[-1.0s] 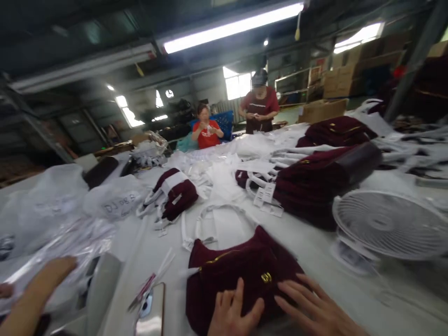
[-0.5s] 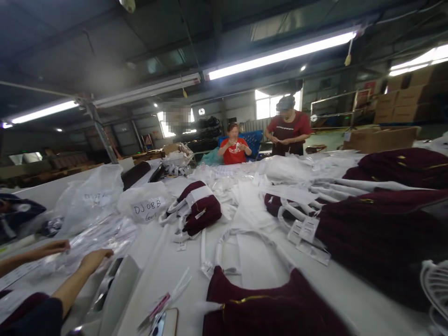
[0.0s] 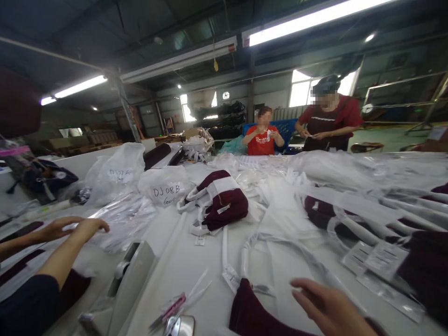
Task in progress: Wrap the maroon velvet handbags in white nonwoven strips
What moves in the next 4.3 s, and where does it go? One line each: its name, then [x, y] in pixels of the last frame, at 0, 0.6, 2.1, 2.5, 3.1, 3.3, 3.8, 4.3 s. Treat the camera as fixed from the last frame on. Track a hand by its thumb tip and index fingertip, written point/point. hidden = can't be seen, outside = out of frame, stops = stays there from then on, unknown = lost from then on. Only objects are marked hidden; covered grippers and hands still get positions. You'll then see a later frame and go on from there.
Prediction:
maroon velvet handbag: [262, 319] [262, 319] [262, 319] [262, 319] [262, 319] [262, 319] [294, 313] [299, 314]
white foam tube: [225, 249] [228, 260] [212, 258] stops
white foam tube: hidden hidden [277, 191] [308, 217] hidden hidden hidden outside
left hand: [174, 280]/[168, 275] [184, 297]/[168, 297] unknown
right hand: [279, 278]/[274, 274] [224, 252]/[221, 248] [286, 176]/[287, 176] [324, 184]/[321, 185] unknown

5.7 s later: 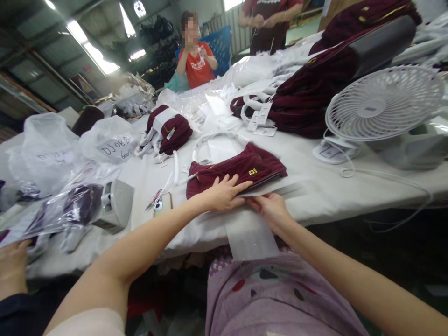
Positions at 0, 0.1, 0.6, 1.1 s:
maroon velvet handbag: [236, 173] [233, 178] [233, 182] [239, 185]
right hand: [247, 191]/[248, 189] [247, 192]/[247, 189] [272, 190]/[282, 193] [250, 180]/[255, 186]

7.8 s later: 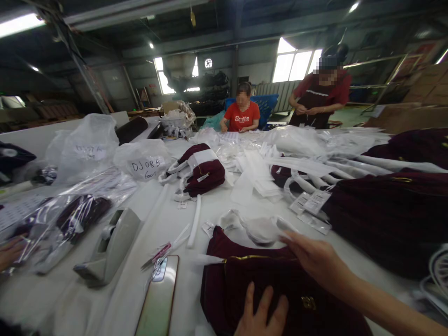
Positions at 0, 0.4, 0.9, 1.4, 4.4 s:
white nonwoven strip: [265, 231] [277, 255] [276, 274] [277, 275] [279, 287]
left hand: outside/[292, 314] outside [270, 321]/[284, 305] outside/[292, 324] outside/[283, 314]
right hand: [292, 250]/[278, 243] [301, 289]/[287, 285] [303, 317]/[294, 307] [306, 249]/[293, 247] [271, 246]/[267, 249]

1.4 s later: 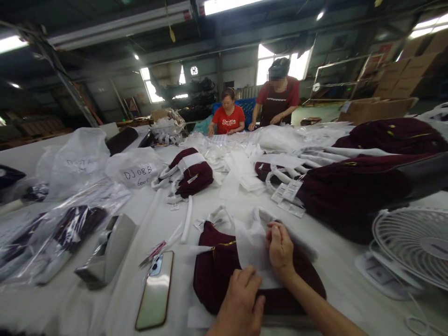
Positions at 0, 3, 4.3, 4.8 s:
white nonwoven strip: [253, 250] [257, 261] [263, 269] [256, 262]
left hand: [260, 296]/[265, 285] [280, 315]/[259, 280] unknown
right hand: [274, 225]/[267, 227] [251, 229]/[249, 233] [247, 231]/[242, 228] unknown

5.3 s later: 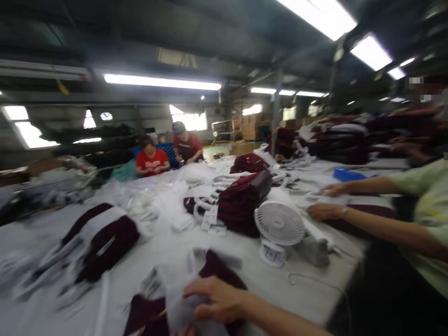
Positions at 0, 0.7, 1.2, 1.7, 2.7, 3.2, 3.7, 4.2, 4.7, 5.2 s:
maroon velvet handbag: [186, 303] [186, 303] [192, 313] [193, 309] [192, 315] [190, 316] [193, 311] [193, 314] stops
white nonwoven strip: [181, 299] [188, 318] [189, 320] [189, 316] [195, 318] [190, 322] [190, 331] outside [189, 335] outside
left hand: [210, 320]/[218, 301] outside/[195, 330] outside/[194, 334] outside outside/[200, 334] outside/[177, 320] outside/[204, 333] outside/[195, 333] outside outside
right hand: [189, 332]/[179, 307] outside outside outside outside outside outside outside [194, 328]/[182, 316] [173, 299]/[169, 288]

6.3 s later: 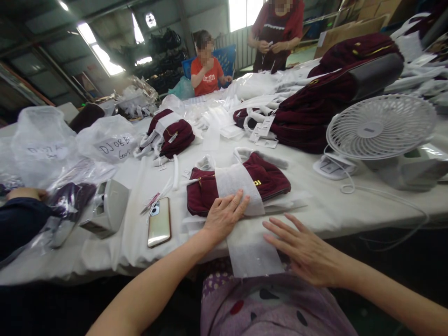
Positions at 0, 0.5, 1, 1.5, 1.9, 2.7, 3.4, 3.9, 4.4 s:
left hand: [242, 213]/[248, 198] [242, 210]/[246, 200] [236, 214]/[246, 204] [232, 202]/[235, 198] [228, 184]/[224, 190] [228, 183]/[228, 190] [226, 181]/[230, 186] stops
right hand: [285, 250]/[261, 236] [260, 209]/[251, 209] [270, 210]/[259, 210] [248, 181]/[250, 189] [246, 182]/[256, 187] [229, 180]/[227, 185] [243, 180]/[239, 176] [243, 179]/[244, 183] [242, 181]/[240, 185]

